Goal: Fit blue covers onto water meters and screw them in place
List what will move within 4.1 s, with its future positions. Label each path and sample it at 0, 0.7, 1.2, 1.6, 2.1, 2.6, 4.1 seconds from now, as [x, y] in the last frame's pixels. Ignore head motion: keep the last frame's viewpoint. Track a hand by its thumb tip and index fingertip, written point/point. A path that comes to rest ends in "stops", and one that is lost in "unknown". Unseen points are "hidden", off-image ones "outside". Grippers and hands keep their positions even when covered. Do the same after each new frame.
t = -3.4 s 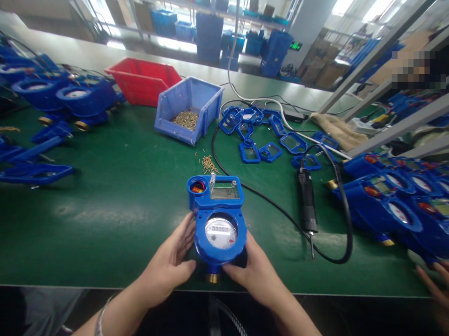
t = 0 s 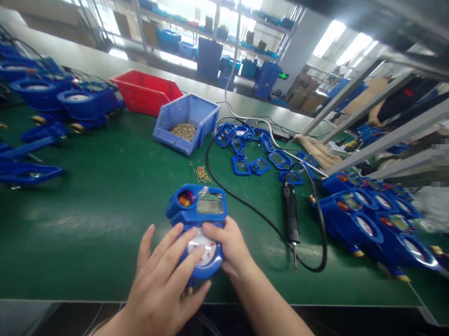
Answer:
blue water meter: [198, 229] [113, 148] [85, 129] stops
blue water meter: [349, 221] [349, 221] [349, 221] [349, 221] [348, 230] [357, 237] [209, 229]
left hand: [199, 272]/[203, 242] [140, 172]/[130, 156] unknown
right hand: [201, 226]/[201, 213] [231, 252]/[231, 214] [393, 224]/[399, 228] [358, 225]/[356, 229] [365, 230]/[370, 233] [383, 239]/[368, 214] [235, 170]/[246, 165]

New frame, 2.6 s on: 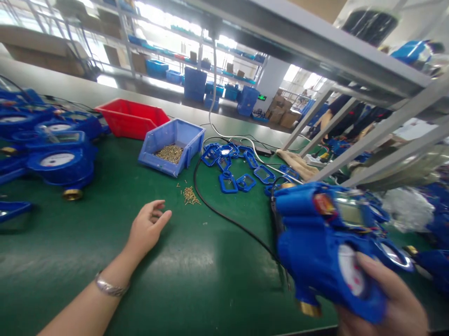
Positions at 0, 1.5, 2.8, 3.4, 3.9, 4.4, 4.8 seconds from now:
blue water meter: [328, 250] [195, 257] [195, 257] [195, 257] [195, 257] [193, 252] [191, 253]
blue plastic cover frame: [228, 183] [228, 181] [232, 222] [236, 221] [239, 214] [193, 221] [192, 223]
left hand: [172, 209]/[165, 202] [179, 239]/[179, 210] [236, 271]/[240, 226] [244, 270]/[230, 229] [160, 211]/[147, 194] [163, 210]/[184, 219] [157, 209]/[184, 219]
right hand: [349, 249]/[338, 225] [221, 188]/[231, 182] [253, 229]/[233, 224] [259, 229]/[238, 223] [243, 241]/[241, 213] [202, 242]/[196, 202] [202, 240]/[193, 201]

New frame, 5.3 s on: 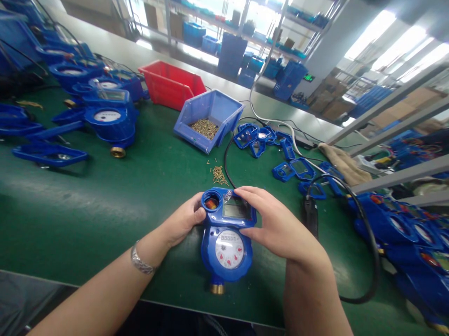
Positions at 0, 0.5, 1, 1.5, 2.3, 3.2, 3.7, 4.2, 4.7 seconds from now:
blue water meter: [227, 235] [227, 238] [228, 238] [226, 238] [237, 239] [229, 227] [233, 215] [236, 216] [238, 216]
blue plastic cover frame: [229, 207] [229, 207] [229, 209] [227, 209] [238, 277] hidden hidden hidden hidden
left hand: [208, 209]/[221, 197] [222, 216]/[218, 197] [225, 216]/[219, 197] [221, 217]/[219, 198] [210, 240]/[244, 233] [226, 255]/[226, 220] [229, 244]/[227, 204] [232, 244]/[228, 204] [234, 242]/[230, 203]
right hand: [241, 230]/[229, 191] [240, 232]/[228, 194] [240, 188]/[228, 196] [241, 188]/[230, 195] [260, 254]/[254, 221] [244, 250]/[242, 221] [252, 247]/[248, 242] [251, 246]/[243, 243] [253, 245]/[247, 240]

